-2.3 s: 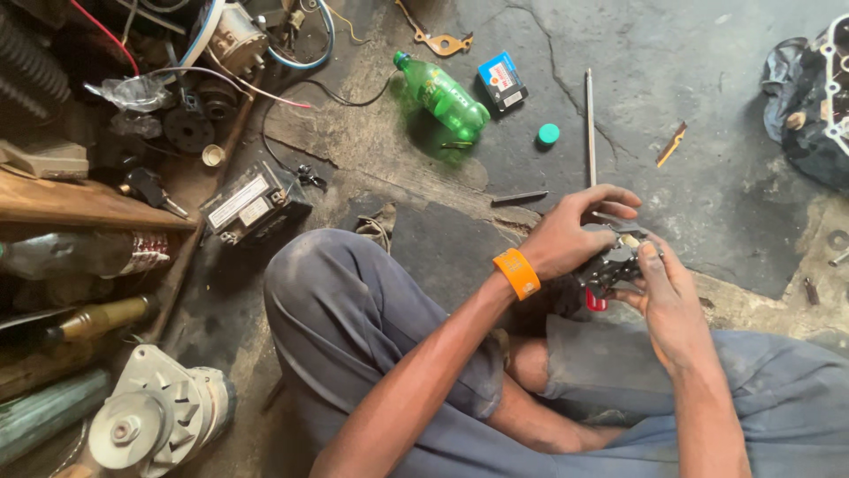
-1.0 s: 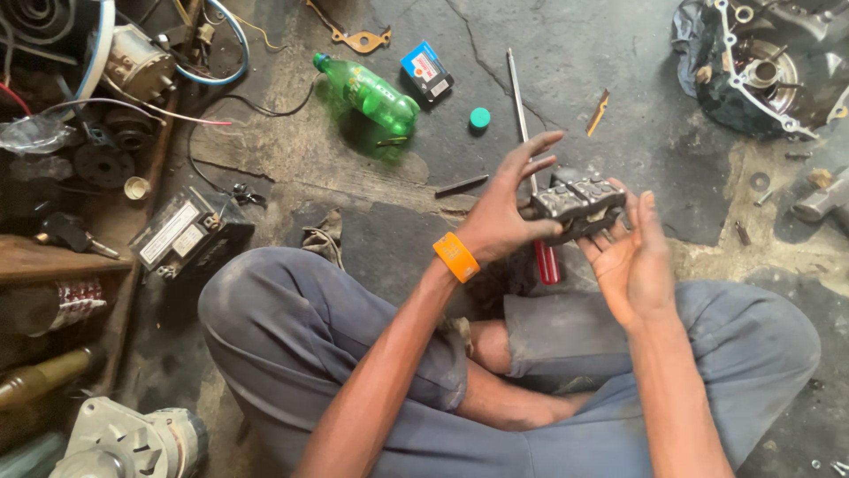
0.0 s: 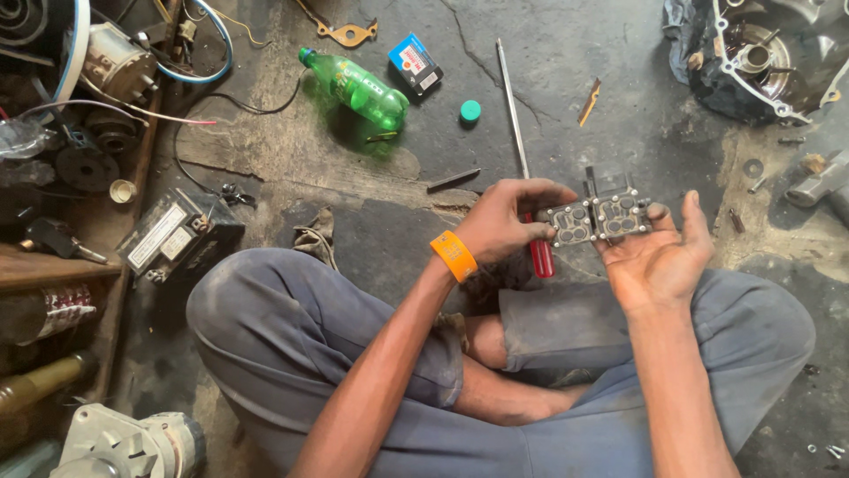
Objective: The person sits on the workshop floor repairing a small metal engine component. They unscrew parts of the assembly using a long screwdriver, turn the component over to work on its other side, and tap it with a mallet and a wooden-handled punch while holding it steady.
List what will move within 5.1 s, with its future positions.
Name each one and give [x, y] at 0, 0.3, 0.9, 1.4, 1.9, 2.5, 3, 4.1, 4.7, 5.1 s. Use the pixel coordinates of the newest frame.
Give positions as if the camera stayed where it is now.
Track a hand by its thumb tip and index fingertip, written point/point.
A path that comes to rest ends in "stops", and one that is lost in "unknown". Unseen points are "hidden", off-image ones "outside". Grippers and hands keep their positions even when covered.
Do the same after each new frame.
small metal engine component: [594, 216] [596, 217] [594, 218] [586, 207] [524, 148] [505, 156] [515, 181] [523, 201] [522, 170] [519, 167]
long red-handled screwdriver: [521, 159] [521, 159] [521, 159] [521, 159] [521, 159] [547, 161] [557, 158] [555, 155] [625, 281] [616, 298]
left hand: [547, 237]/[572, 199] [547, 208]/[570, 187] [557, 245]/[575, 202] [563, 240]/[558, 201] [504, 180]/[501, 144] [485, 146]/[477, 152] [529, 207]/[506, 170] [516, 234]/[510, 176] [545, 182]/[508, 146] [545, 177]/[508, 149]
right hand: [700, 198]/[658, 217] [697, 195]/[655, 212] [698, 195]/[653, 212] [688, 194]/[642, 209] [552, 232]/[561, 203] [584, 223]/[566, 203] [588, 228]/[573, 202] [555, 228]/[567, 202] [667, 366]/[680, 332] [660, 387]/[663, 353]

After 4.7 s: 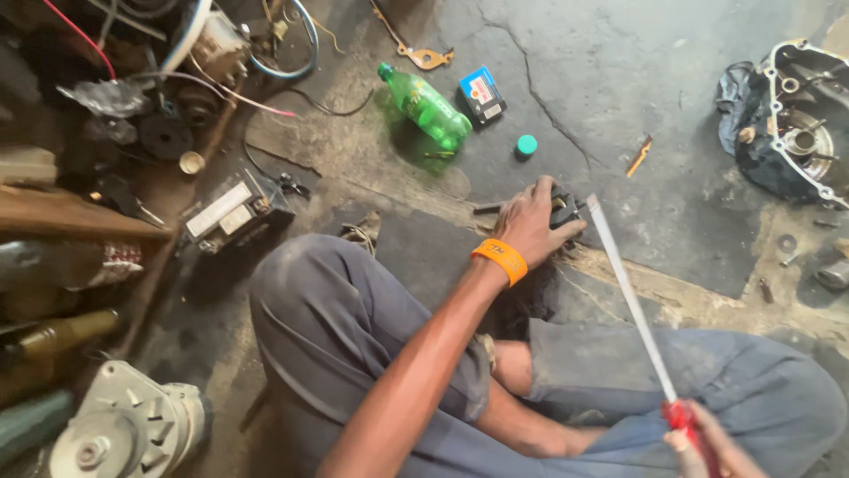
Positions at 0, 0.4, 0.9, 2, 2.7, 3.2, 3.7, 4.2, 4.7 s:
small metal engine component: [560, 210] [558, 207] [555, 209] [555, 217] [481, 154] [489, 153] [490, 157] [505, 162] [509, 158]
long red-handled screwdriver: [646, 335] [630, 351] [630, 350] [641, 362] [579, 282] [581, 288] [556, 298] [562, 298] [575, 300]
left hand: [581, 225]/[550, 186] [582, 220]/[550, 189] [573, 222]/[544, 190] [587, 235]/[552, 202] [491, 168]/[478, 118] [506, 175]/[495, 135] [506, 177]/[496, 140] [530, 186]/[507, 140] [532, 187]/[511, 144]
right hand: [676, 428]/[692, 395] [662, 450]/[668, 416] [673, 458]/[678, 425] [675, 467]/[688, 431] [615, 353]/[626, 319] [611, 363]/[622, 323] [588, 378]/[581, 348] [587, 373]/[585, 344] [591, 375]/[601, 343]

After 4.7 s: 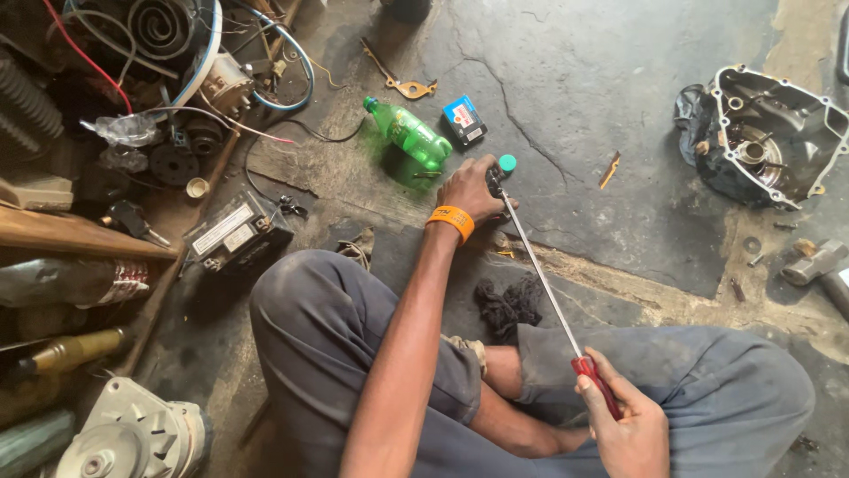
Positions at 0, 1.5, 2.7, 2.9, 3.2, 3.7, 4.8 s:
small metal engine component: [492, 181] [498, 187] [506, 192] [505, 191] [504, 190] [507, 190] [493, 201]
long red-handled screwdriver: [558, 309] [574, 307] [597, 328] [592, 332] [572, 334] [565, 328] [587, 197]
left hand: [515, 207]/[493, 168] [518, 208]/[501, 167] [510, 198]/[511, 173] [516, 201]/[511, 173] [522, 203]/[511, 170] [523, 199]/[514, 170] [491, 151]/[476, 166]
right hand: [581, 385]/[588, 353] [606, 386]/[617, 350] [642, 385]/[631, 361] [644, 385]/[611, 364] [603, 392]/[584, 365] [592, 391]/[588, 363] [580, 263]/[600, 229]

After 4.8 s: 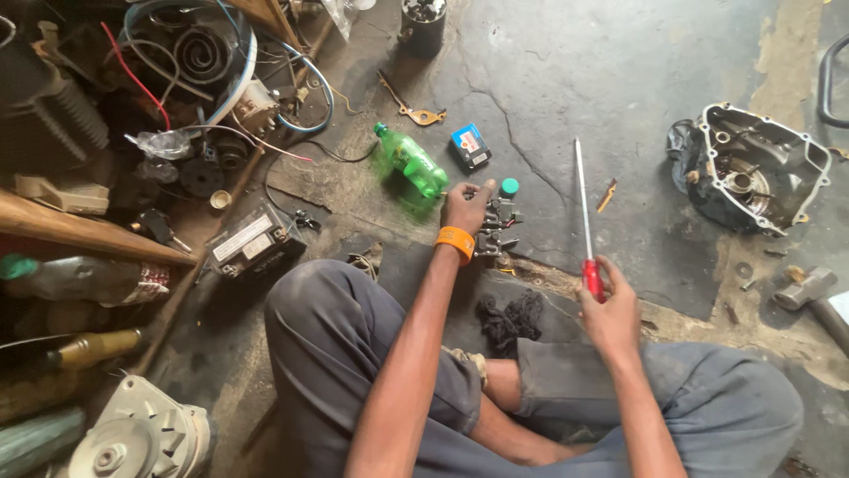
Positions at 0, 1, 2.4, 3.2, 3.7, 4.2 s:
small metal engine component: [496, 226] [510, 248] [546, 260] [531, 223] stops
long red-handled screwdriver: [586, 223] [555, 225] [565, 228] stops
left hand: [495, 178]/[481, 192] [504, 262]/[482, 230] [511, 272]/[525, 245] [466, 303]/[483, 238] outside/[181, 428] outside
right hand: [580, 287]/[599, 255] [553, 296]/[555, 284] [574, 283]/[576, 266] [595, 255]/[592, 263] [569, 273]/[580, 280] [416, 296]/[429, 294]

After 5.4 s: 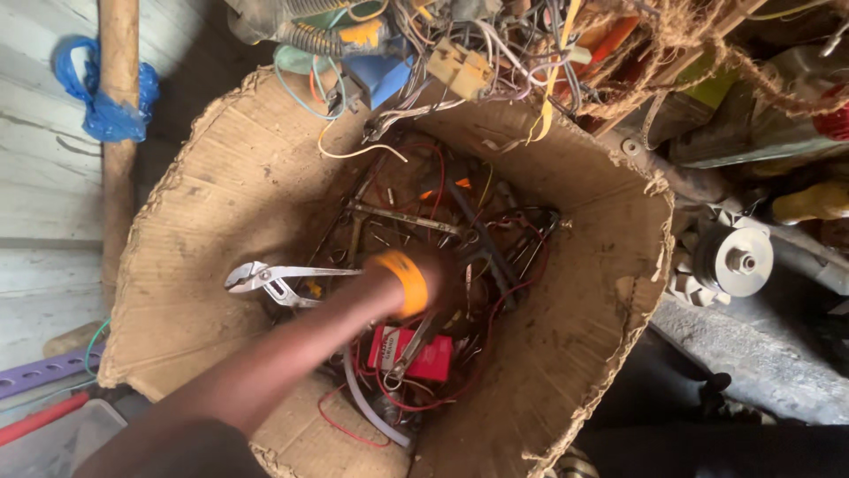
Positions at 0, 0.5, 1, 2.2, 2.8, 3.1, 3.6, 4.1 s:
left hand: [442, 289]/[435, 276] [420, 152]/[417, 144] [555, 119]/[561, 99] outside outside outside outside outside
right hand: [651, 376]/[649, 375] [732, 451]/[730, 447] outside outside outside outside outside outside

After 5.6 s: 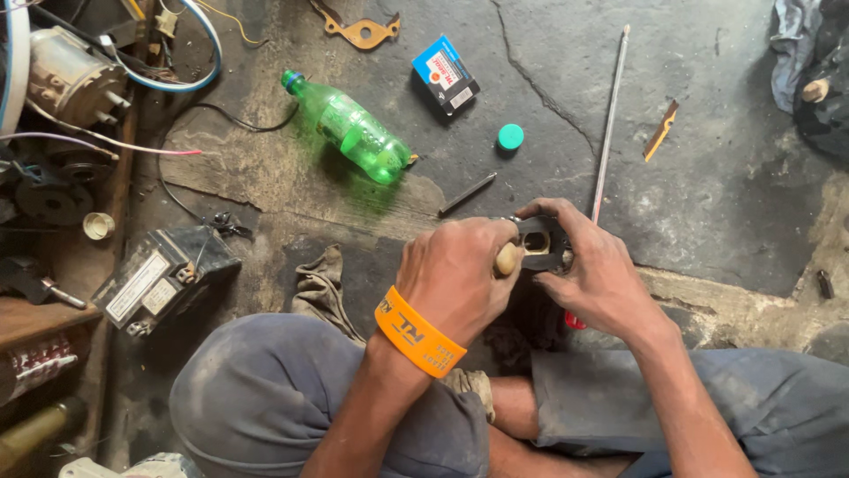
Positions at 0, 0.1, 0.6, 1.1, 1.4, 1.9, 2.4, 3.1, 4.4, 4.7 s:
small metal engine component: [537, 244] [538, 244] [541, 245] [465, 238] [493, 221] [513, 181] [507, 208] [507, 213] [488, 183] [500, 186]
wooden-handled punch: [505, 258] [509, 261] [512, 259] [545, 206] [592, 265] [611, 239] [641, 243] [568, 262] [631, 212] [639, 236]
left hand: [512, 249]/[502, 248] [513, 253]/[501, 253] [522, 249]/[511, 251] [552, 247]/[556, 185] [493, 191]/[488, 163] [475, 212]/[473, 163] [464, 227]/[489, 168] [508, 260]/[493, 173] [491, 210]/[464, 152] [494, 216]/[482, 157]
right hand: [536, 273]/[532, 207] [537, 275]/[533, 207] [536, 276]/[534, 206] [598, 230]/[580, 209] [593, 222]/[569, 216] [609, 223]/[601, 183] [629, 245]/[626, 231] [560, 254]/[555, 235] [625, 220]/[619, 204] [619, 226]/[604, 215]

